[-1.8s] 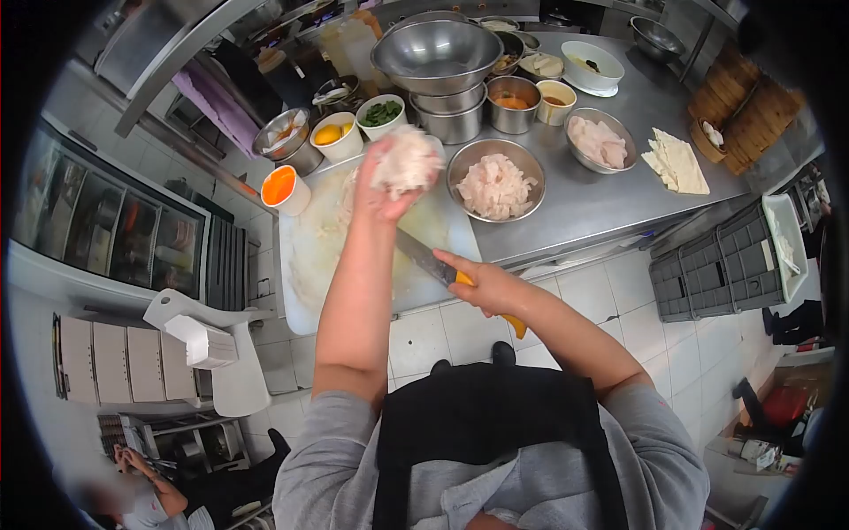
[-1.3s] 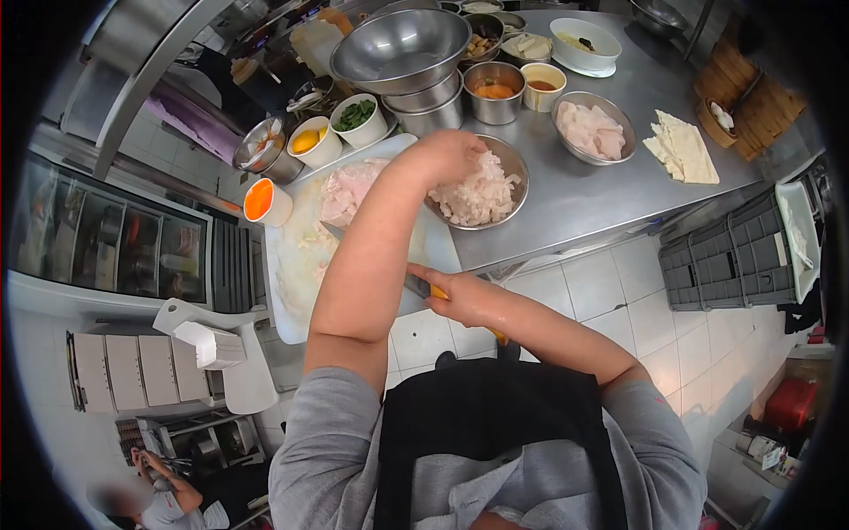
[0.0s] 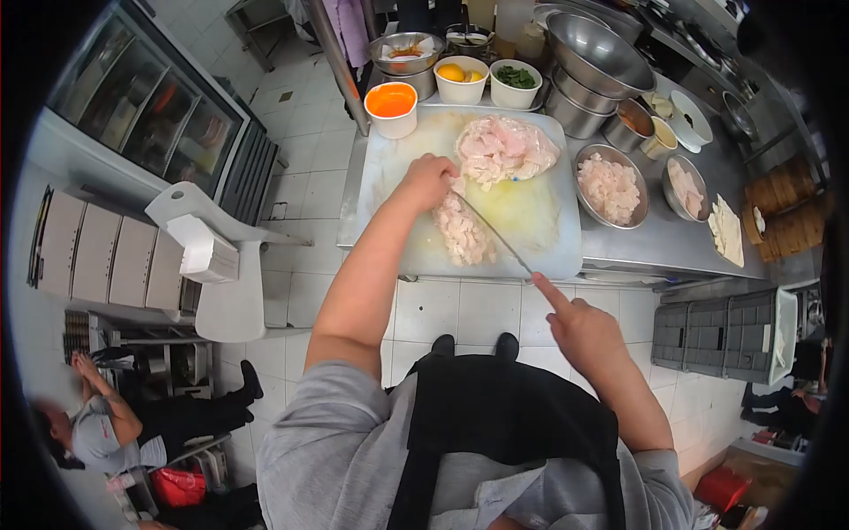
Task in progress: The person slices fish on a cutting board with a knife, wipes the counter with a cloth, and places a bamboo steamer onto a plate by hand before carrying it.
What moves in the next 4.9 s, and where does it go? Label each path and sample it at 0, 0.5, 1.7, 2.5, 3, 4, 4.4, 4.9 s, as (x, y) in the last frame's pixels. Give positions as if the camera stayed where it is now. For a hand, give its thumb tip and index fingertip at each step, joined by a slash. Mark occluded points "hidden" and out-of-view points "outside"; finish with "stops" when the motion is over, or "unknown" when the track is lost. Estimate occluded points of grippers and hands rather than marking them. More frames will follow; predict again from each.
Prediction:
yellow-handled knife: (515, 256) (525, 248) (490, 194) (559, 233) (546, 264) (464, 268) (503, 244) (695, 246)
handful of diced fish: (464, 231) (464, 231) (464, 231) (482, 238) (447, 210) (418, 197) (408, 193) hidden
left hand: (440, 171)/(450, 168) (437, 178)/(452, 172) (409, 176)/(402, 165) (499, 240)/(488, 216) (443, 189)/(438, 173) (446, 187)/(441, 177) (384, 169)/(390, 161) (634, 163)/(633, 148)
right hand: (556, 318)/(542, 271) (566, 314)/(554, 269) (533, 232)/(514, 199) (579, 275)/(576, 232) (566, 296)/(558, 259) (468, 292)/(471, 252) (524, 283)/(515, 228) (694, 294)/(705, 247)

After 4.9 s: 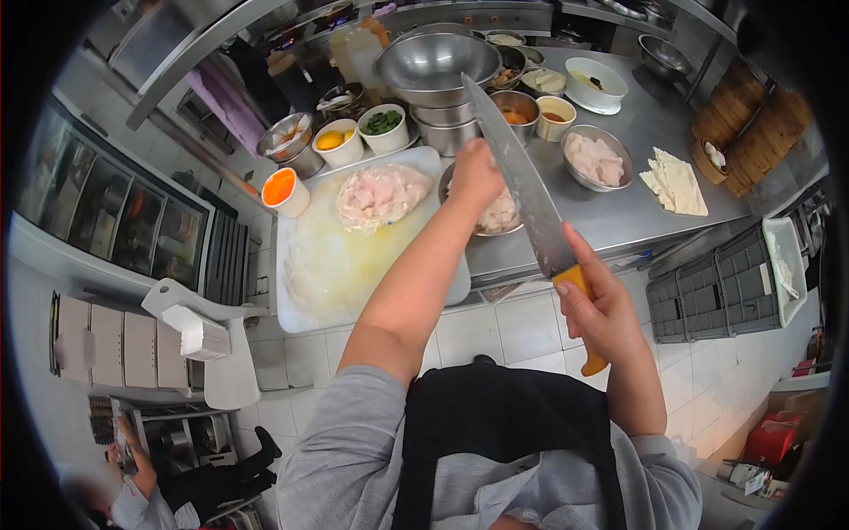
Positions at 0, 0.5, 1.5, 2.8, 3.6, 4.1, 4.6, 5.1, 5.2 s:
yellow-handled knife: (544, 232) (543, 217) (384, 277) (446, 248) (377, 257) (396, 272) (400, 277) (403, 265) (402, 263)
striped fish fillet piece: hidden hidden hidden hidden (323, 282) (323, 282) (321, 275) (331, 231) (325, 230)
pink fish fillet piece: hidden hidden hidden (307, 209) (253, 263) (259, 244) (304, 258) (307, 231) (296, 233)
left hand: (501, 161)/(497, 145) (524, 187)/(519, 178) (337, 259)/(343, 244) (330, 190)/(344, 177) (279, 226)/(287, 222) (296, 234)/(296, 231) (324, 263)/(320, 252) (341, 229)/(344, 208) (336, 226)/(337, 205)
right hand: (560, 289)/(564, 226) (560, 270)/(559, 216) (400, 320)/(403, 280) (470, 287)/(466, 246) (402, 291)/(398, 249) (414, 307)/(408, 265) (417, 307)/(414, 271) (415, 288)/(412, 254) (414, 286)/(412, 253)

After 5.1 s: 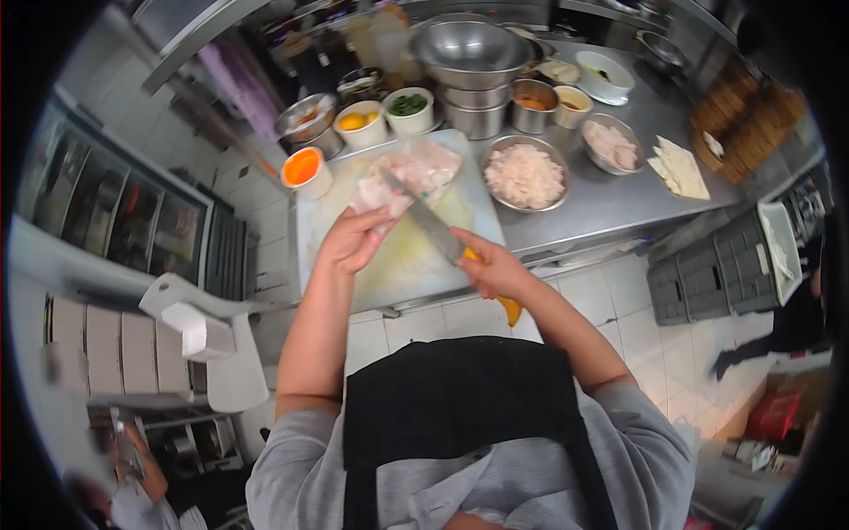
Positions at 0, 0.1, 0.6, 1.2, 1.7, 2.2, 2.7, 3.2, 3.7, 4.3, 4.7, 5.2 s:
yellow-handled knife: (446, 240) (444, 239) (441, 239) (429, 247) (457, 240) (452, 237) (447, 248) (412, 233) (445, 260) (426, 221) (455, 225) (433, 256)
striped fish fillet piece: (377, 203) (370, 202) (396, 263) (377, 272) (377, 272) (383, 260) (333, 271) stops
pink fish fillet piece: (375, 191) (362, 194) (349, 221) (334, 253) stops
small pale fish trimming: (367, 221) (367, 221) (367, 221) (370, 219) (386, 204) (399, 237) stops
left hand: (386, 201)/(386, 181) (380, 199)/(378, 178) (400, 260)/(389, 235) (360, 220)/(356, 211) (378, 203)/(380, 199) (402, 258)/(393, 246) (406, 250)/(404, 237) (407, 247)/(405, 234) (396, 247)/(395, 237) (375, 214)/(379, 205) (372, 194)/(377, 179) (359, 246)/(363, 230)
right hand: (460, 263)/(453, 230) (459, 261)/(453, 229) (457, 262)/(451, 230) (452, 280)/(444, 241) (478, 274)/(474, 234) (482, 269)/(469, 232) (483, 280)/(464, 244) (448, 260)/(426, 230) (484, 291)/(459, 256) (444, 258)/(433, 216) (478, 270)/(473, 225) (461, 291)/(447, 250)

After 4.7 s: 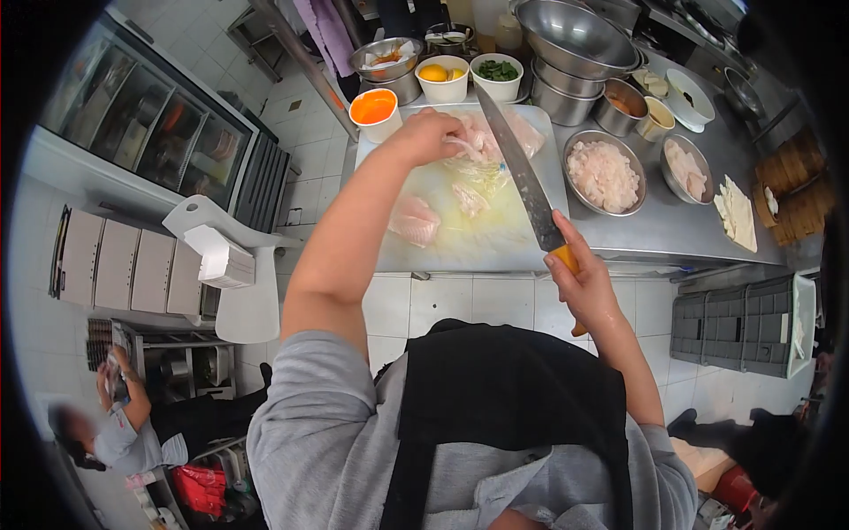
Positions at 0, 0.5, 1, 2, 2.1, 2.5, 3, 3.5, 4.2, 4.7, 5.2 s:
yellow-handled knife: (537, 208) (506, 233) (488, 236) (501, 217) (516, 214) (540, 220) (551, 224) (526, 225) (484, 248) (491, 249) (504, 242)
small fish chunk: hidden hidden hidden hidden hidden hidden (460, 142) (443, 196) (428, 213) (410, 196) (391, 179)
left hand: (449, 151)/(457, 137) (423, 203)/(432, 188) (444, 216)/(444, 209) (440, 195)/(444, 176) (446, 205)/(455, 186) (447, 154)/(457, 149) (459, 142)/(452, 134) (439, 187)/(450, 181) (436, 213)/(437, 207) (436, 193)/(426, 181) (415, 174)/(404, 169)
right hand: (550, 260)/(555, 213) (526, 276)/(522, 231) (515, 280)/(507, 236) (515, 262)/(516, 213) (528, 261)/(532, 212) (548, 270)/(557, 223) (557, 276)/(568, 230) (538, 276)/(543, 228) (506, 294)/(501, 246) (510, 303)/(509, 251) (518, 297)/(523, 250)

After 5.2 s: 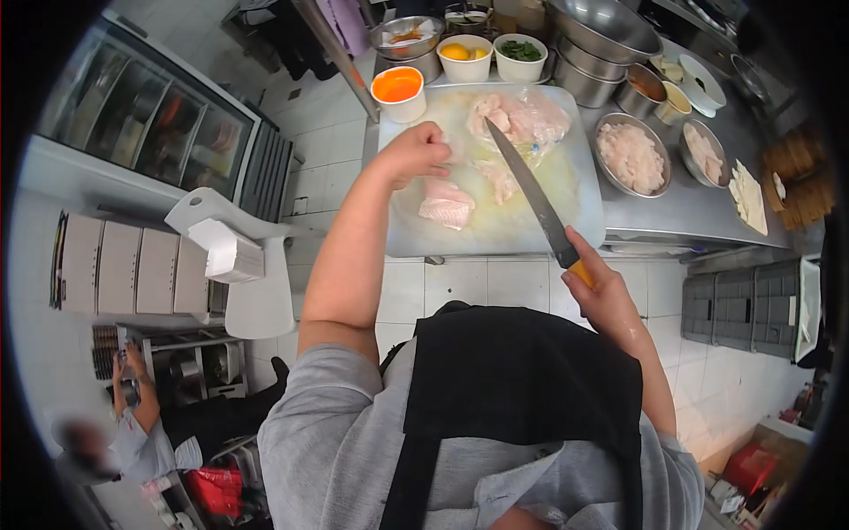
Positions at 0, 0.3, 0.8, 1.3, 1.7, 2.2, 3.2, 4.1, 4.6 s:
yellow-handled knife: (549, 223) (542, 228) (549, 222) (543, 222) (555, 222) (546, 218) (549, 222) (756, 247) (737, 204)
striped fish fillet piece: (444, 213) (444, 213) (444, 213) (444, 213) (444, 213) (456, 216) (422, 174) (710, 158) hidden
pink fish fillet piece: (448, 193) (447, 191) (456, 172) (465, 163) (462, 161) (444, 202) (420, 159) (717, 147) hidden
small fish chunk: (448, 154) (441, 166) (430, 187) (430, 187) (430, 187) (430, 187) hidden hidden hidden
left hand: (450, 153)/(438, 148) (423, 187)/(432, 164) (444, 183)/(442, 169) (453, 164)/(458, 139) (462, 165)/(455, 151) (438, 213)/(462, 195) (427, 170)/(421, 155) (724, 131)/(706, 129) (522, 76)/(508, 73)
right hand: (565, 278)/(568, 231) (564, 276)/(561, 230) (570, 269)/(568, 223) (567, 270)/(563, 224) (576, 272)/(574, 227) (569, 266)/(566, 223) (566, 269)/(568, 222) (746, 273)/(757, 258) (733, 241)/(742, 218)

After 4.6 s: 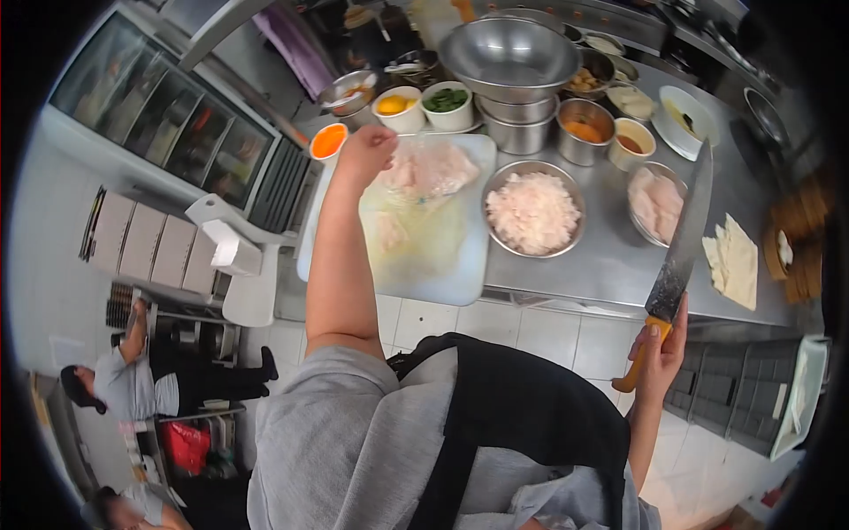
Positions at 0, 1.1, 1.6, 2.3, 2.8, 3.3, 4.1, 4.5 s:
yellow-handled knife: (673, 272) (391, 262) (380, 271) (358, 234) (357, 244) (368, 270) (403, 263) (390, 250)
left hand: (398, 137)/(393, 133) (366, 225)/(359, 217) (362, 243)/(361, 233) (362, 243)/(359, 232) (359, 241)/(356, 234) (360, 241)/(358, 233) (363, 242)/(366, 225) (384, 252)/(386, 233)
right hand: (654, 321)/(681, 291) (396, 309)/(411, 274) (393, 310)/(394, 271) (380, 281)/(371, 243) (380, 292)/(369, 254) (392, 321)/(382, 280) (409, 309)/(413, 267) (415, 306)/(401, 270)

